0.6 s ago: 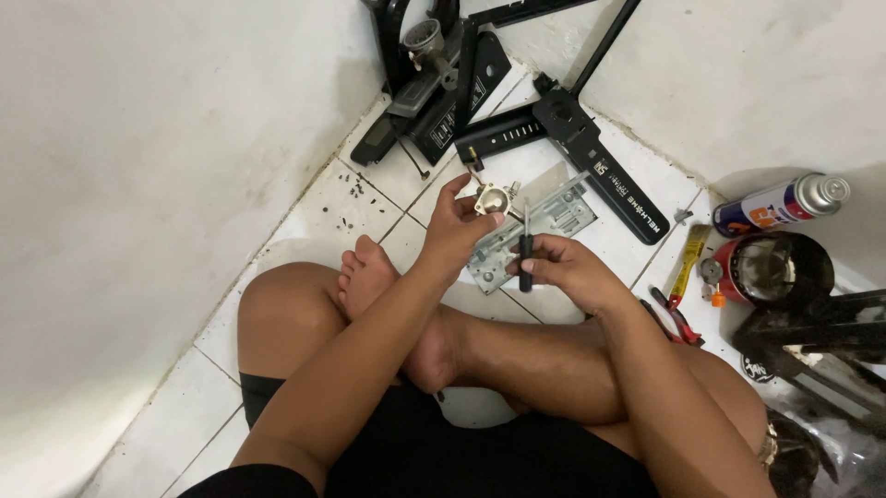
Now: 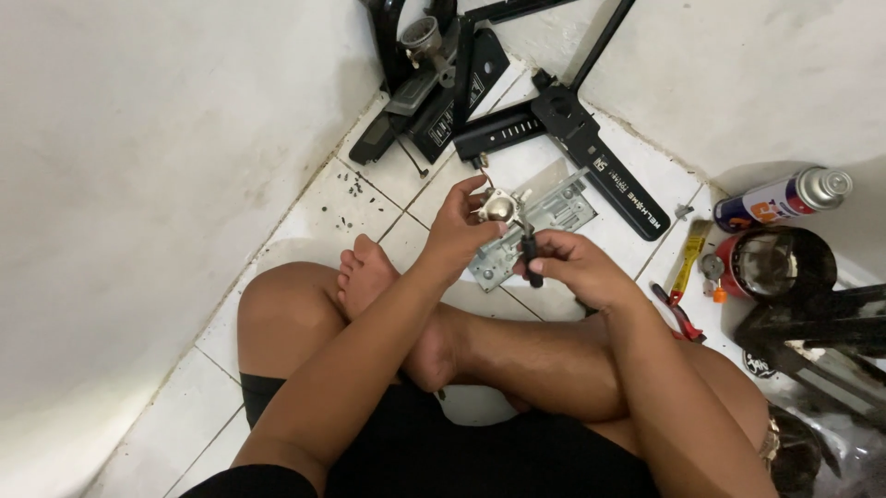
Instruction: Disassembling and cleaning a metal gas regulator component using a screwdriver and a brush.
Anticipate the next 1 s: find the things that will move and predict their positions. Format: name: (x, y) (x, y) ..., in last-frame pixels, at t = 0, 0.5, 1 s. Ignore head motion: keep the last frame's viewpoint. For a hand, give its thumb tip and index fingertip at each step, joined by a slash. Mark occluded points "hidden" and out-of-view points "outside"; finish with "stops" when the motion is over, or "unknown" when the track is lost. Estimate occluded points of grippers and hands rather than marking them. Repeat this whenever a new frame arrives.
silver metal gas regulator component: (500, 208) (491, 209) (503, 226)
black-handled screwdriver: (530, 253) (566, 236) (541, 247)
left hand: (503, 229)/(484, 180) (485, 213)/(479, 185) (516, 240)/(503, 200)
right hand: (533, 266)/(524, 253) (554, 250)/(549, 232) (516, 258)/(514, 255)

